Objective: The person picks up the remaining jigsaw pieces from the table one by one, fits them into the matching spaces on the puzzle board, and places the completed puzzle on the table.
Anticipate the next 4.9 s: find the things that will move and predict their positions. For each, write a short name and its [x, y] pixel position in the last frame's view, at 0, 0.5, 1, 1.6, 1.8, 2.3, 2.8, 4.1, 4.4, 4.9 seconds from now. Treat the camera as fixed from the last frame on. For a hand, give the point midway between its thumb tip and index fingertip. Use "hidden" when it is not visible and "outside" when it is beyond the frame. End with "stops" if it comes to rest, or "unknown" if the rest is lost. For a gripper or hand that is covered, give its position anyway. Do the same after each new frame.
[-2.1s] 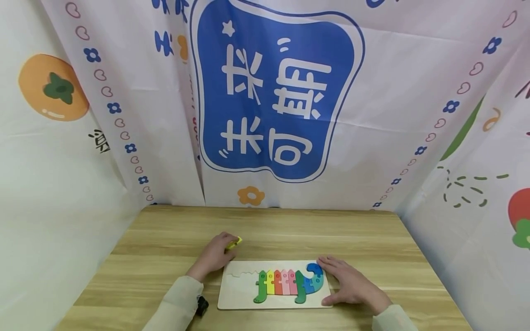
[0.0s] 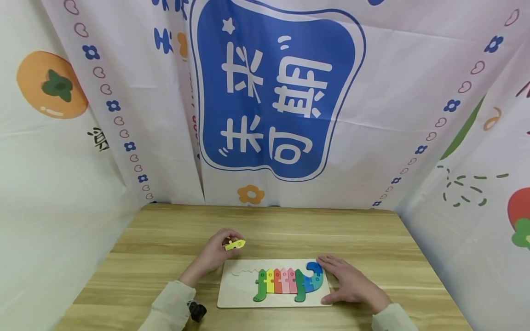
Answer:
yellow puzzle piece: [235, 245] [236, 243] [239, 249] [246, 261] [249, 271] [254, 278] stops
left hand: [234, 244] [236, 241] [234, 240] [239, 255] [243, 263] [248, 271] [249, 274] [236, 264] [215, 255] [199, 261]

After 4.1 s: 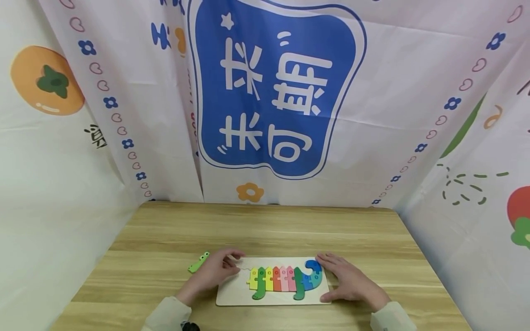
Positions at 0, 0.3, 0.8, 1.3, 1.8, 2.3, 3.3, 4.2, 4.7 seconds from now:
green crocodile head puzzle piece: [200, 261] [200, 261] [205, 261] [205, 260] [210, 259] [214, 261] [238, 277] stops
left hand: [235, 262] [213, 253] [198, 259] [198, 258] [204, 257] [210, 260] [233, 275] stops

